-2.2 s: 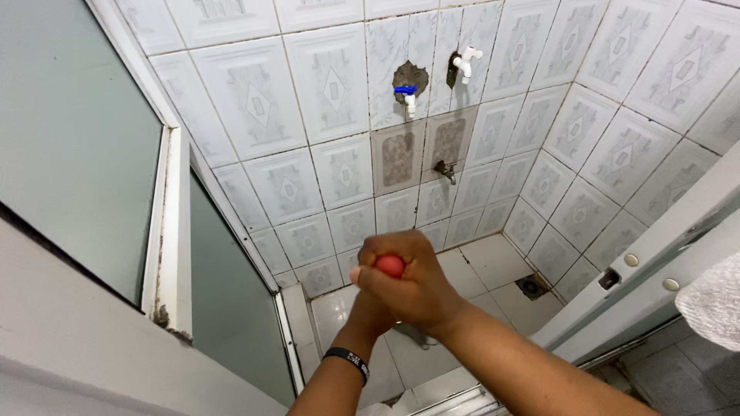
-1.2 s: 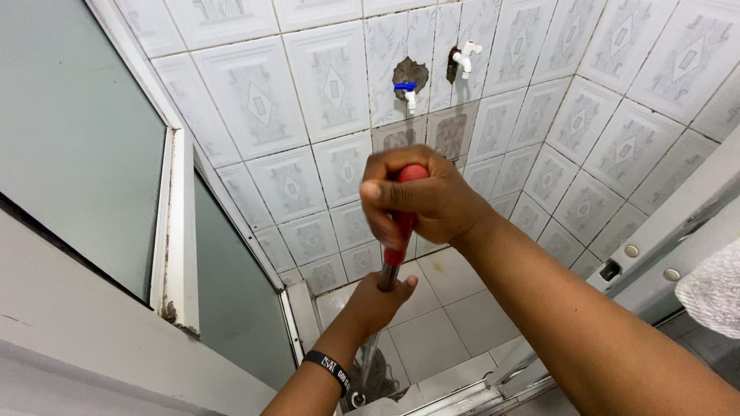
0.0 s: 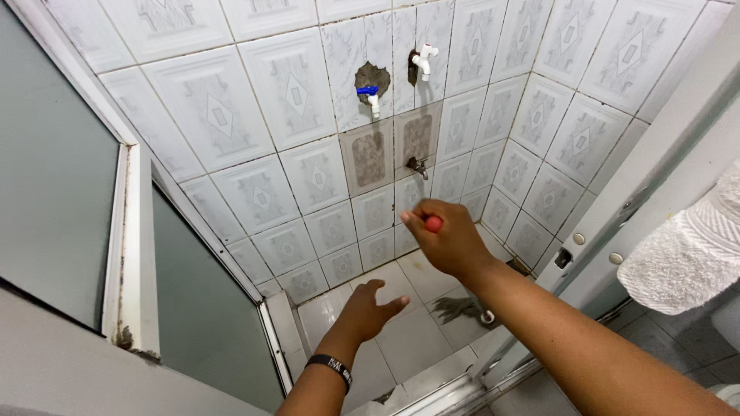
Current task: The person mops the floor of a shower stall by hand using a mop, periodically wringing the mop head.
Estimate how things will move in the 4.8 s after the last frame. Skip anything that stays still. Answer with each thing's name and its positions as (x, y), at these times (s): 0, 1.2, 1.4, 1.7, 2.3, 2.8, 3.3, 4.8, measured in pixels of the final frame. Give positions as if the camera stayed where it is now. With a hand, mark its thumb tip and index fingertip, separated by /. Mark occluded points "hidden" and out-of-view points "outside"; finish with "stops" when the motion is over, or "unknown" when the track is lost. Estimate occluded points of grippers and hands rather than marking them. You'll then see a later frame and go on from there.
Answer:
red-handled string mop: (459, 277) (376, 307) (358, 313) (338, 337) (314, 345) (378, 287) (468, 244) (347, 291)
left hand: (408, 301)/(380, 284) (413, 305)/(404, 320) (387, 310)/(379, 333) (362, 325)/(356, 340) (352, 347)/(348, 317) (365, 345)/(341, 316) (370, 329)/(345, 317) (367, 284)/(361, 295)
right hand: (404, 218)/(418, 230) (323, 205)/(363, 231) (347, 202)/(376, 227) (311, 285)/(339, 294) (286, 381)/(316, 384) (322, 307)/(330, 306) (448, 264)/(456, 266) (308, 240)/(338, 259)

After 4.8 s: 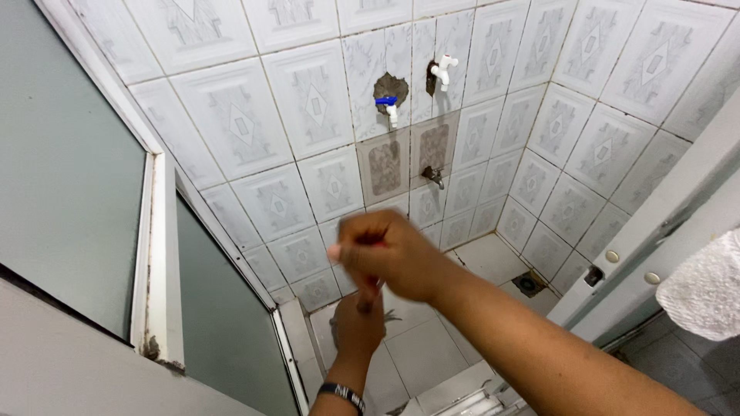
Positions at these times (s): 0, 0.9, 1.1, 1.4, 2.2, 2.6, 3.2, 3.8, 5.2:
red-handled string mop: (365, 300) (374, 319) (379, 325) (402, 292) (385, 323) (402, 311) (403, 327) (412, 330) (384, 320)
left hand: (382, 292)/(375, 304) (410, 301)/(400, 284) (376, 287)/(394, 285) (419, 277)/(417, 281) (409, 288)/(398, 265) (426, 291)/(424, 275) (456, 292)/(445, 267) (464, 298)/(453, 266) (407, 305)/(401, 287)
right hand: (334, 252)/(365, 271) (342, 294)/(389, 310) (342, 320)/(386, 337) (391, 222)/(380, 231) (313, 271)/(345, 296) (354, 266)/(381, 277) (387, 306)/(413, 306) (389, 290)/(408, 290) (361, 304)/(369, 302)

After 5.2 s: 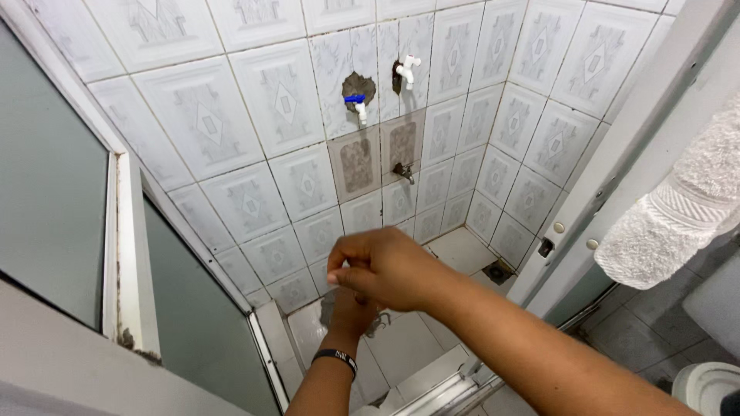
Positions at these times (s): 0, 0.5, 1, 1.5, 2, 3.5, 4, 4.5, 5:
red-handled string mop: (360, 299) (336, 307) (338, 309) (346, 282) (319, 314) (392, 258) (361, 278) (319, 305) (328, 318)
left hand: (384, 288)/(378, 271) (365, 312)/(357, 306) (352, 293)/(350, 297) (362, 269)/(359, 296) (339, 300)/(334, 304) (412, 252)/(402, 284) (373, 271)/(372, 295) (331, 288)/(331, 302) (350, 286)/(350, 297)
right hand: (333, 279)/(342, 278) (313, 305)/(317, 290) (311, 264)/(308, 242) (295, 180)/(298, 197) (263, 248)/(278, 259) (342, 145)/(354, 163) (339, 162)/(339, 183) (271, 273)/(281, 284) (247, 248)/(275, 268)

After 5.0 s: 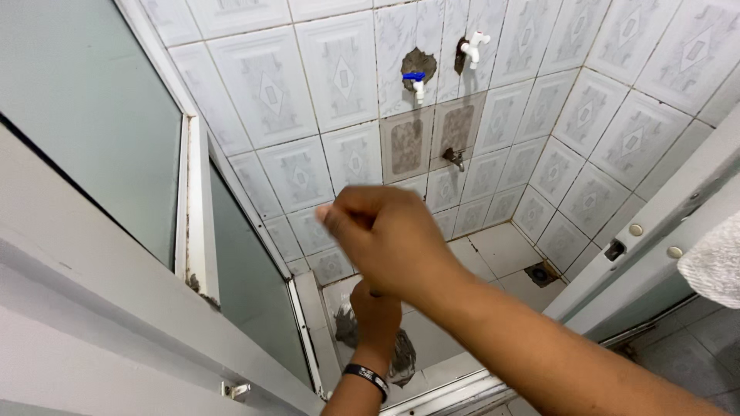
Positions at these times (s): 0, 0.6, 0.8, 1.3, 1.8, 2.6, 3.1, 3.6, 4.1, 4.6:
red-handled string mop: (376, 295) (389, 257) (409, 261) (372, 292) (372, 284) (477, 236) (500, 234) (446, 253) (425, 272) (429, 270)
left hand: (394, 270)/(392, 281) (410, 244)/(406, 266) (424, 255)/(415, 276) (367, 320)/(367, 306) (338, 302)/(342, 298) (348, 309)/(352, 309) (351, 310)/(355, 311) (386, 278)/(390, 279) (376, 281)/(379, 283) (378, 281)/(381, 283)
right hand: (319, 214)/(340, 237) (353, 195)/(372, 213) (375, 202)/(392, 209) (328, 364)/(348, 359) (324, 327)/(345, 332) (464, 228)/(471, 239) (486, 216)/(490, 226) (397, 232)/(421, 233) (416, 290)/(445, 303) (442, 281)/(435, 289)

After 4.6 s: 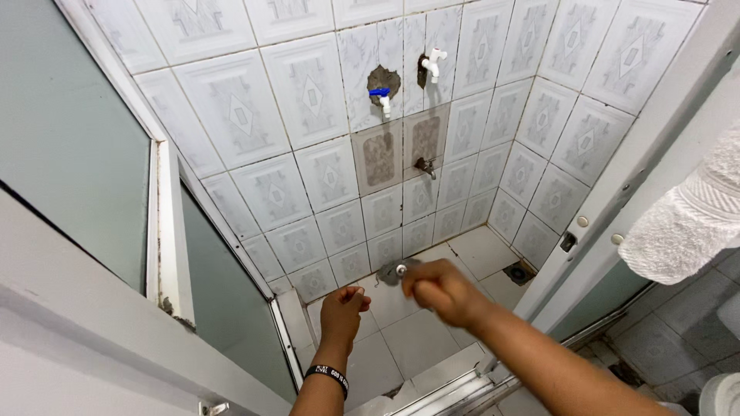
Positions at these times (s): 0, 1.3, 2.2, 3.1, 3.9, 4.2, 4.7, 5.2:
red-handled string mop: (405, 275) (428, 269) (402, 304) (397, 277) (368, 287) (341, 309) (426, 284) (403, 295)
left hand: (360, 290)/(364, 292) (367, 278)/(372, 281) (416, 301)/(414, 302) (424, 282)/(398, 294) (383, 273)/(378, 278) (380, 292)/(380, 286) (450, 275)/(433, 301) (407, 271)/(416, 269)
right hand: (418, 285)/(412, 293) (440, 266)/(445, 268) (376, 314)/(396, 328) (410, 205)/(443, 231) (341, 232)/(379, 243) (330, 310)/(369, 312) (378, 212)/(422, 230) (379, 303)/(410, 308)

